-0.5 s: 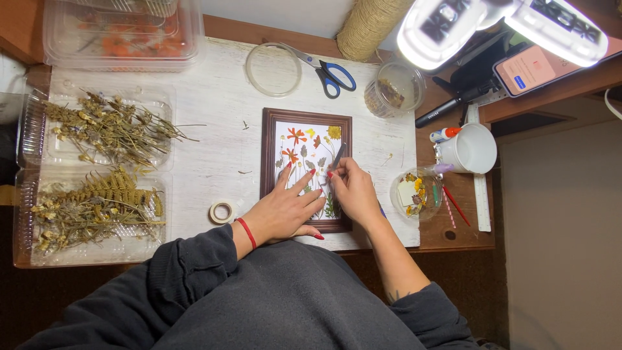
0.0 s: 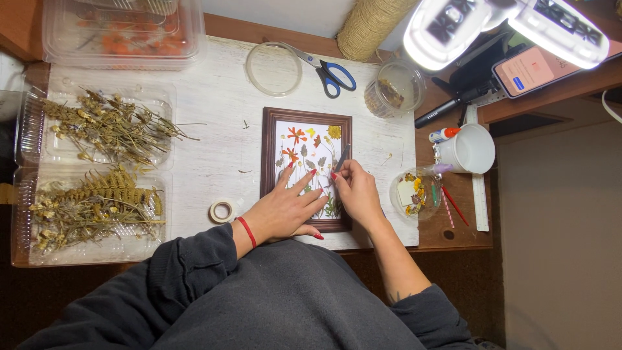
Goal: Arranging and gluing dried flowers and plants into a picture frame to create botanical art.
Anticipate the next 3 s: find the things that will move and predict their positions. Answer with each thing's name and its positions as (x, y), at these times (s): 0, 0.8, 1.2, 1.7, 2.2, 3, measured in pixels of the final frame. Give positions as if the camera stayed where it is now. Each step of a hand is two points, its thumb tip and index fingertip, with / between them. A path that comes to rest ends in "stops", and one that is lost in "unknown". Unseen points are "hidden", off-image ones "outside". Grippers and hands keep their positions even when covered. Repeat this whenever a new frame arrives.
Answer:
metal tweezers: (341, 160) (341, 164) (387, 157) (381, 160) (378, 172) (355, 183)
left hand: (321, 238)/(324, 198) (322, 233)/(322, 193) (309, 196)/(308, 167) (296, 187)/(307, 176) (274, 174)/(311, 182) (271, 175)/(313, 185)
right hand: (337, 175)/(341, 168) (337, 180)/(340, 174) (379, 167)/(383, 165) (374, 170)/(380, 166) (375, 173)/(378, 170) (340, 187)/(345, 179)

